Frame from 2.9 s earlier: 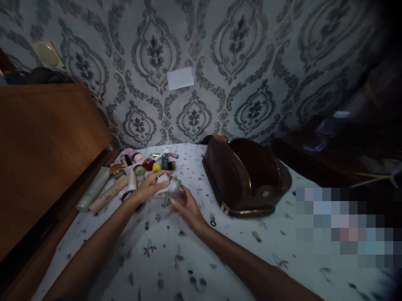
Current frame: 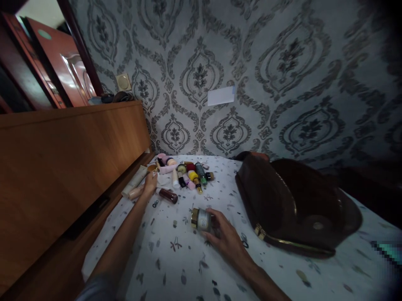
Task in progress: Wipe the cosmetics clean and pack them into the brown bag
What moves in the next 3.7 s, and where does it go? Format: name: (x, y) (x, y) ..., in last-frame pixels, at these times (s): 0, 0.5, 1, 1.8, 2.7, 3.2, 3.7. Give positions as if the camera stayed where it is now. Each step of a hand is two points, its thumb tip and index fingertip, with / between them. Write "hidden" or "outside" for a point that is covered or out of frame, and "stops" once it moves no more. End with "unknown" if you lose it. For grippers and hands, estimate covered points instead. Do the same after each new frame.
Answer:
white wipe: (161, 180) (164, 183) (167, 186) (165, 193) hidden hidden hidden

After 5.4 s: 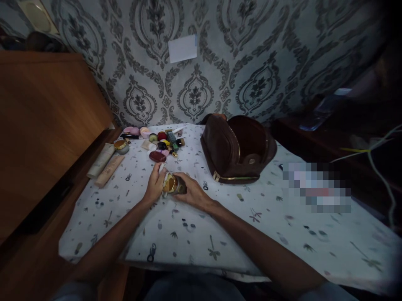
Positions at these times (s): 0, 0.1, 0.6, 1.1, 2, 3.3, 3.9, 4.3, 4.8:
frosted glass jar with gold lid: (173, 183) (174, 183) (180, 181) (182, 180) (177, 181) (178, 182) (181, 177) stops
white wipe: hidden (165, 173) (176, 181) (172, 181) (164, 180) (165, 180) (173, 181) (176, 181) (177, 181)
right hand: (174, 195)/(170, 175) (173, 194)/(171, 175) (175, 190)/(174, 175) (174, 187)/(175, 172) (181, 184)/(181, 171) (180, 185)/(177, 169) (184, 180)/(181, 167) (186, 182)/(180, 166) (183, 184)/(179, 171)

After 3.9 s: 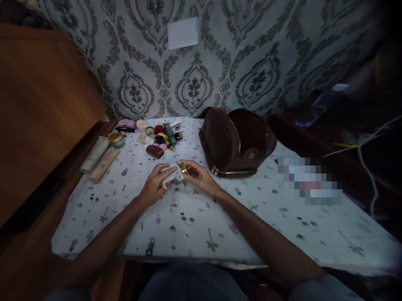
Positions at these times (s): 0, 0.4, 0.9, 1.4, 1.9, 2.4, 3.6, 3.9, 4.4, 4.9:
right hand: (183, 175)/(179, 161) (186, 176)/(179, 160) (182, 179)/(178, 165) (183, 183)/(178, 164) (182, 184)/(179, 163) (182, 183)/(180, 163) (181, 179)/(185, 170) (182, 180)/(185, 162) (184, 178)/(187, 166) (182, 174)/(187, 168)

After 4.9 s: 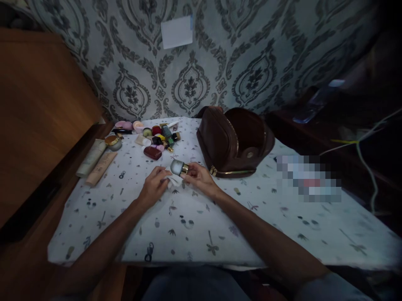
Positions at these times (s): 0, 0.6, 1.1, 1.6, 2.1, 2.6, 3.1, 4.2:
frosted glass jar with gold lid: (179, 168) (176, 169) (174, 182) (178, 169) (188, 158) (257, 101) hidden hidden
white wipe: (173, 181) (171, 182) (164, 173) (164, 173) (171, 181) (170, 180) (169, 182) (165, 177)
left hand: (166, 178)/(173, 175) (175, 182)/(172, 163) (169, 176)/(170, 165) (168, 172)/(169, 161) (169, 176)/(169, 172) (170, 176)/(168, 173) (168, 176)/(166, 172) (167, 173)/(166, 169)
right hand: (180, 176)/(184, 170) (183, 174)/(179, 170) (179, 179)/(176, 178) (182, 171)/(183, 167) (191, 168)/(195, 148) (260, 106)/(266, 91) (234, 137)/(227, 135) (179, 184)/(192, 193)

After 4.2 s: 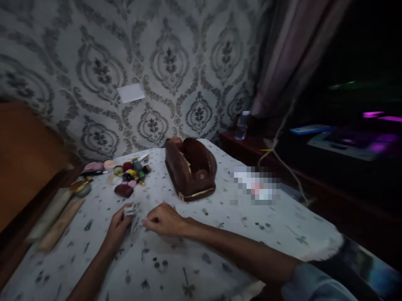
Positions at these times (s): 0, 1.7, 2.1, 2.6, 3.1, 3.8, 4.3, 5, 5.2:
squat round jar with gold lid: (80, 187) hidden (143, 217) (147, 221) (150, 222) (156, 222) (158, 225) (148, 228) (147, 229)
white wipe: (134, 216) hidden (135, 213) (143, 220) (151, 222) (150, 230) (155, 233) (141, 216) (139, 215)
right hand: (144, 221)/(158, 227) (137, 229)/(138, 216) (137, 234)/(138, 213) (142, 239)/(140, 214) (143, 237)/(140, 222) (150, 245)/(150, 220) (151, 240)/(149, 218) (148, 247)/(147, 218) (149, 247)/(147, 217)

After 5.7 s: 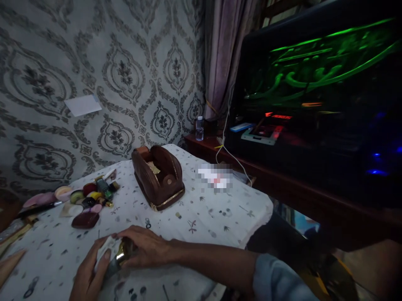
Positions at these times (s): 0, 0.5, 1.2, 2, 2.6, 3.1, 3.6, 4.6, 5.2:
squat round jar with gold lid: (119, 255) (123, 247) (117, 246) (118, 244) (123, 239) (124, 240) (120, 242) (119, 246) (120, 240)
white wipe: (107, 250) (115, 252) (108, 247) (110, 246) (114, 244) (117, 244) (112, 246) (110, 243) (110, 240)
left hand: (108, 250)/(111, 237) (113, 259)/(118, 237) (109, 253)/(108, 230) (110, 253)/(113, 232) (119, 251)/(117, 228) (121, 250)/(118, 228) (119, 252)/(113, 231) (113, 246)/(112, 230) (110, 244)/(112, 230)
right hand: (119, 274)/(112, 237) (119, 264)/(114, 235) (122, 257)/(114, 232) (120, 256)/(118, 230) (122, 247)/(119, 232) (124, 247)/(120, 235) (125, 249)/(118, 233) (122, 252)/(117, 234) (121, 251)/(117, 233)

